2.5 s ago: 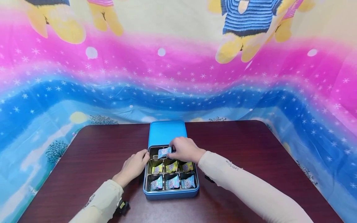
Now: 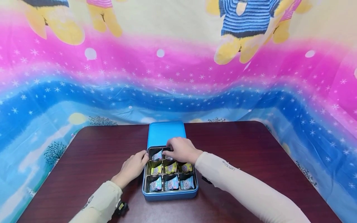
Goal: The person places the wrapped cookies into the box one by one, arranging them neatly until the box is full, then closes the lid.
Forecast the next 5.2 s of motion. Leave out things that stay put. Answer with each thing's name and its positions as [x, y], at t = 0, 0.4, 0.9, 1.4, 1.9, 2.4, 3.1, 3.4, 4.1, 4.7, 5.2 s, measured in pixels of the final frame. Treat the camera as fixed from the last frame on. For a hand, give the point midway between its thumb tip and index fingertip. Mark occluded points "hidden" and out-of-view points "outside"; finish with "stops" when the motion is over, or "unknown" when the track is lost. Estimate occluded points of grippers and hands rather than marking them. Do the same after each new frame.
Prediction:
left hand: [148, 158] [147, 159] [148, 158] [149, 156] [144, 151] [143, 144] [146, 138] [145, 138] [147, 141] stops
right hand: [166, 152] [169, 150] [174, 147] [177, 145] [181, 142] [185, 138] [189, 138] [189, 139] [190, 144] stops

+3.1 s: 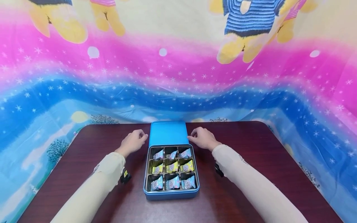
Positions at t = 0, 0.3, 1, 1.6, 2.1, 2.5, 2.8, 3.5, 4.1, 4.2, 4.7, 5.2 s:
blue square tin lid: [168, 133] [168, 133] [168, 133] [168, 133] [169, 133] [169, 133] [169, 133] [168, 129] [167, 124] [168, 124] [168, 121] [171, 120]
left hand: [147, 137] [147, 137] [149, 140] [150, 142] [149, 142] [150, 142] [152, 142] [150, 139] [149, 133] [150, 132] [149, 130] [150, 128]
right hand: [191, 138] [191, 139] [191, 143] [190, 144] [190, 143] [192, 143] [191, 142] [190, 138] [190, 134] [191, 133] [192, 132] [195, 130]

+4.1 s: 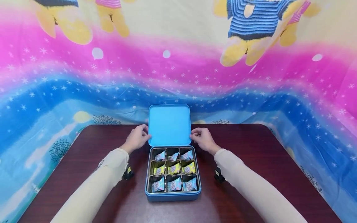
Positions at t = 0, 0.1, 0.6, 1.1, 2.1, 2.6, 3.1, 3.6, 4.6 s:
blue square tin lid: [170, 126] [170, 125] [171, 122] [173, 121] [182, 133] [178, 141] [176, 144] [178, 153] [174, 167]
left hand: [151, 134] [152, 133] [151, 131] [152, 129] [154, 134] [153, 134] [154, 138] [154, 152] [151, 166]
right hand: [192, 135] [193, 135] [194, 133] [197, 132] [203, 137] [200, 140] [201, 146] [202, 155] [201, 171]

